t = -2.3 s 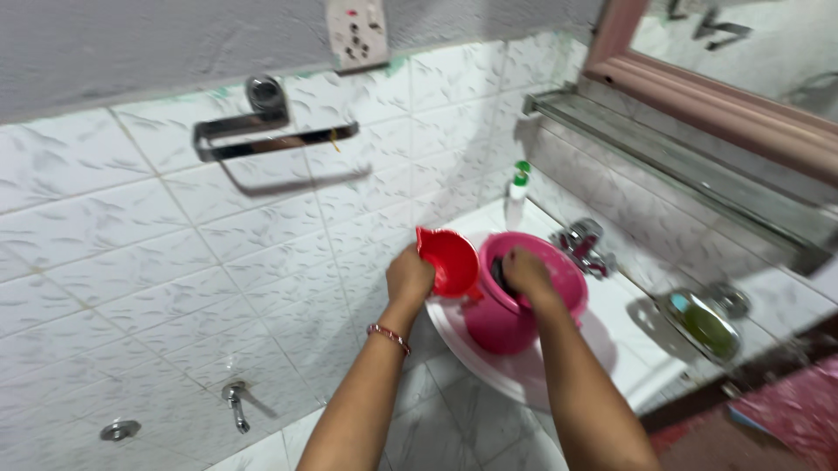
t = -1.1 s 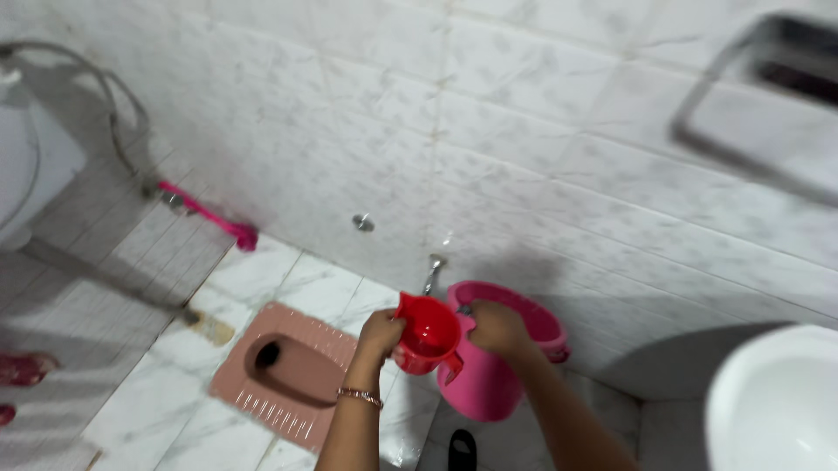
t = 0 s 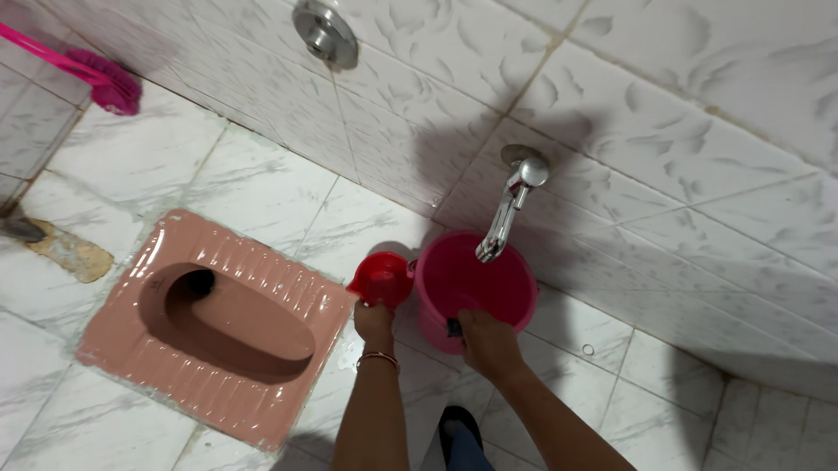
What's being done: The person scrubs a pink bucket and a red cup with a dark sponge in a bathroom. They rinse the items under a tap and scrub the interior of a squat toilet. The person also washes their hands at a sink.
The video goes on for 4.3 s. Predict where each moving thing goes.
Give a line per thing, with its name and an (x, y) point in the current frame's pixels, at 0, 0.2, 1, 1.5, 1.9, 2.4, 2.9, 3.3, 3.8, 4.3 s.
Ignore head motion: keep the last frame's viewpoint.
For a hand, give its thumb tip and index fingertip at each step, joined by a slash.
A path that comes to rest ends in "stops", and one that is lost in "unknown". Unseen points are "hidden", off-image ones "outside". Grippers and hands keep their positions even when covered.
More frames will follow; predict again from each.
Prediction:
pink plastic bucket: (474, 290) (474, 288) (474, 429) outside hidden hidden hidden hidden hidden hidden
red plastic mug: (382, 280) (408, 250) stops
dark scrubbing sponge: (454, 327) (452, 330) (505, 359) hidden hidden hidden hidden hidden hidden hidden
left hand: (382, 298)/(367, 296) (388, 300)/(369, 294) (497, 437)/(470, 419) unknown
right hand: (467, 334)/(465, 325) (465, 336)/(461, 328) (514, 377)/(508, 325) unknown

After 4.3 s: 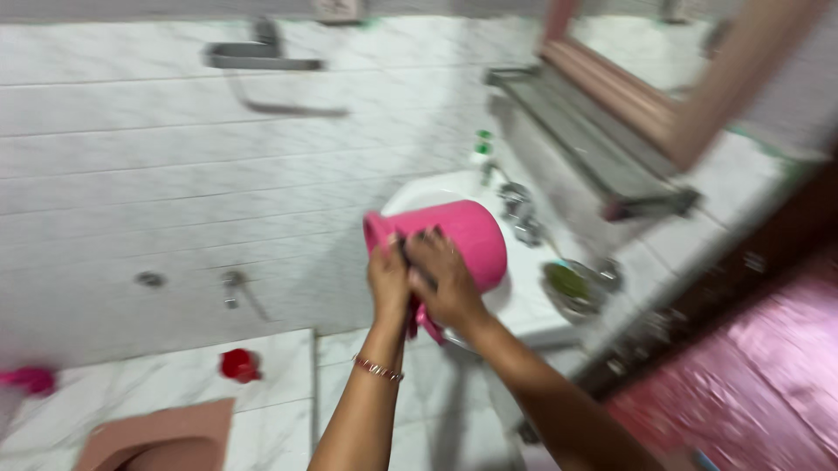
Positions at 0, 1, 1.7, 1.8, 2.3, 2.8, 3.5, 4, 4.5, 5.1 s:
pink plastic bucket: (443, 251) (187, 345) (176, 291) (180, 285) (159, 306) (169, 304) (154, 284) (106, 256) (130, 299) (151, 296)
dark scrubbing sponge: (416, 259) (156, 296) (91, 263) (83, 265) (118, 252) (119, 270) (144, 304) (126, 264) (134, 239) (117, 292)
left hand: (399, 240)/(405, 250) (170, 346)/(158, 349) (179, 297)/(160, 297) (172, 297)/(152, 297) (192, 314)/(164, 304) (161, 305)/(134, 302) (103, 307)/(116, 306) (79, 290)/(91, 291) (131, 303)/(125, 306) (144, 304)/(144, 310)
right hand: (415, 271)/(414, 240) (157, 310)/(133, 303) (95, 257)/(94, 267) (81, 263)/(82, 275) (120, 264)/(124, 256) (106, 278)/(96, 267) (147, 302)/(126, 288) (143, 276)/(119, 261) (126, 244)/(122, 248) (126, 280)/(115, 278)

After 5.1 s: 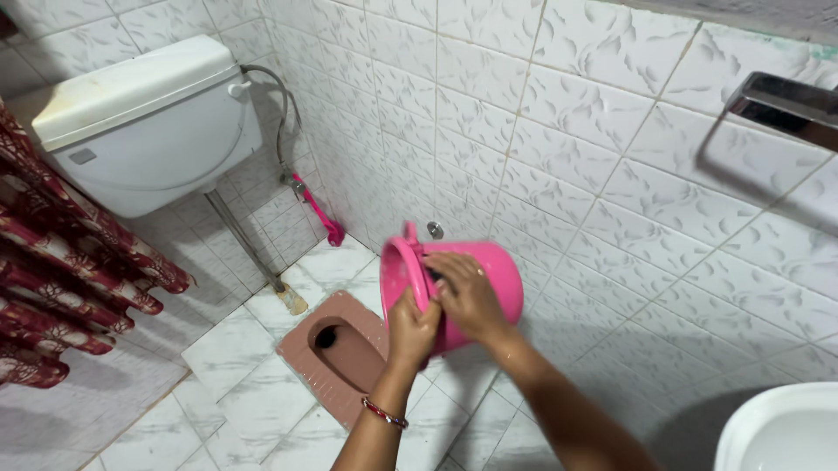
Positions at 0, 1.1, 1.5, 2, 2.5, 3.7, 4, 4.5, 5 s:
pink plastic bucket: (450, 293) (464, 305) (441, 287) (445, 303) (450, 298) (441, 287) (456, 292) (457, 295) (470, 302)
dark scrubbing sponge: (432, 272) (432, 252) (447, 286) (491, 246) (430, 278) (502, 250) (512, 242) (489, 262) (470, 260)
left hand: (442, 299)/(437, 299) (443, 302)/(438, 290) (404, 288)/(402, 288) (421, 302)/(412, 298) (435, 304)/(426, 292) (434, 297)/(424, 291) (431, 295)/(423, 281) (423, 292)/(421, 292) (441, 308)/(434, 300)
right hand: (445, 268)/(437, 256) (438, 262)/(431, 251) (451, 279)/(446, 266) (476, 259)/(474, 249) (442, 277)/(437, 258) (499, 258)/(497, 247) (507, 253)/(500, 245) (493, 278)/(490, 262) (473, 266)/(470, 255)

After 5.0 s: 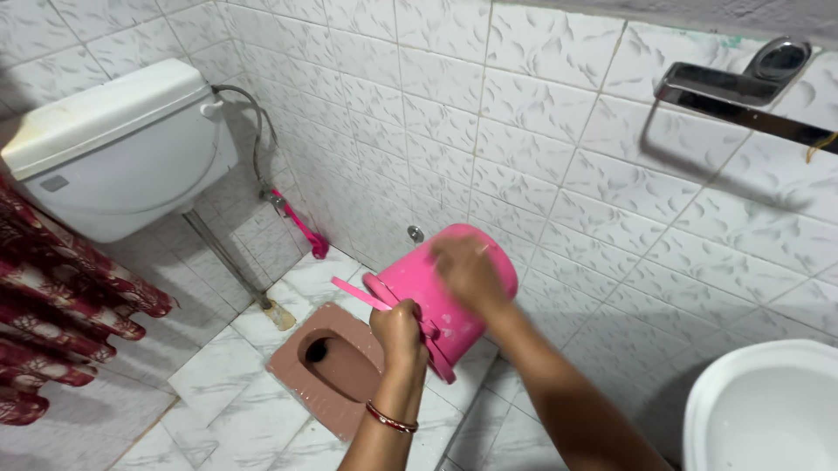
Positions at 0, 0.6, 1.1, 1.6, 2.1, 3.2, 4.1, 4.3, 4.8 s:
pink plastic bucket: (441, 294) (421, 282) (420, 282) (430, 268) (422, 283) (456, 265) (459, 274) (453, 270) (467, 294)
dark scrubbing sponge: (439, 255) (479, 234) (479, 233) (424, 276) (422, 281) (414, 274) (420, 261) (428, 194) (420, 227)
left hand: (414, 302)/(407, 295) (411, 297)/(398, 282) (403, 293)/(391, 283) (398, 288)/(391, 288) (389, 284)/(385, 284) (422, 291)/(422, 271) (412, 286)/(417, 268) (411, 283)/(416, 264) (416, 298)/(421, 278)
right hand: (442, 260)/(439, 251) (470, 240)/(465, 232) (471, 241)/(466, 235) (436, 278)/(429, 271) (441, 282)/(431, 272) (423, 276)/(415, 259) (415, 264)/(411, 255) (422, 199)/(423, 198) (423, 240)/(421, 233)

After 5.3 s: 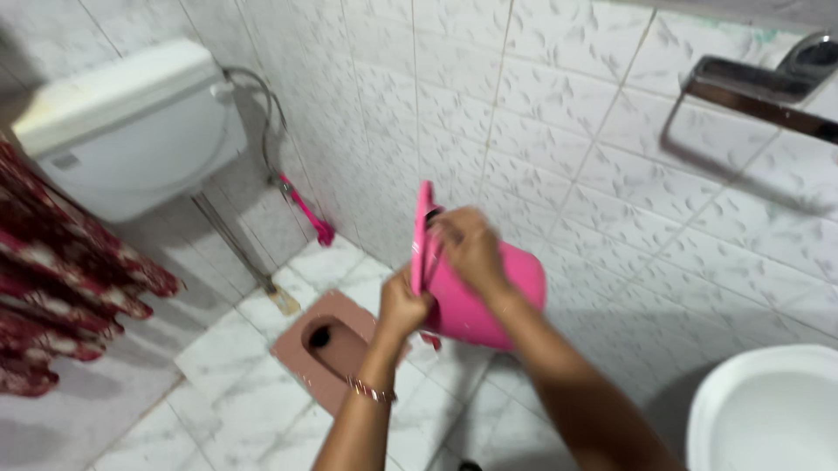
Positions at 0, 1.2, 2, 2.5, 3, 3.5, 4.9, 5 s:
pink plastic bucket: (477, 288) (481, 301) (478, 304) (472, 304) (430, 289) (429, 303) (447, 310) (452, 315)
dark scrubbing sponge: (435, 217) (464, 206) (424, 276) (464, 217) (450, 253) (430, 278) (428, 231) (430, 242)
left hand: (425, 296)/(431, 275) (435, 312)/(438, 287) (411, 258)/(434, 273) (432, 274)/(441, 291) (435, 300)/(444, 272) (429, 300)/(429, 269) (438, 320)/(430, 308) (434, 324)/(428, 303)
right hand: (443, 229)/(444, 222) (457, 206)/(458, 204) (440, 282)/(435, 273) (451, 222)/(459, 217) (431, 260)/(443, 252) (426, 260)/(420, 264) (413, 235)/(414, 229) (413, 244)/(414, 238)

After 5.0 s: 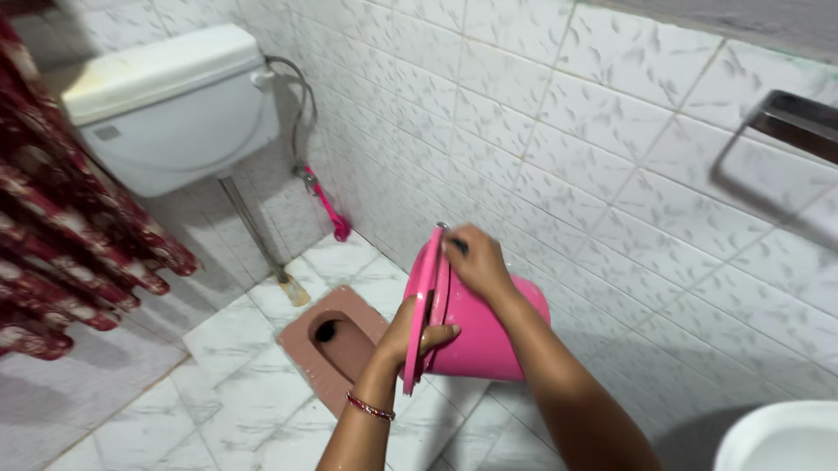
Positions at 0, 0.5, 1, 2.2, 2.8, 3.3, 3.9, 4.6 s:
pink plastic bucket: (473, 321) (456, 313) (411, 301) (451, 288) (436, 277) (434, 271) (445, 289) (442, 299)
dark scrubbing sponge: (457, 245) (461, 239) (457, 274) (447, 259) (412, 283) (483, 267) (414, 285) (437, 304)
left hand: (455, 328)/(449, 306) (458, 330)/(450, 317) (444, 304)/(437, 267) (418, 292)/(420, 287) (397, 287)/(398, 277) (399, 284)/(400, 274) (419, 311)/(416, 287) (425, 309)/(432, 295)
right hand: (440, 245)/(441, 239) (448, 245)/(451, 239) (437, 280)/(440, 271) (453, 275)/(449, 261) (442, 289)/(436, 271) (491, 280)/(483, 269) (428, 274)/(438, 270) (452, 311)/(434, 291)

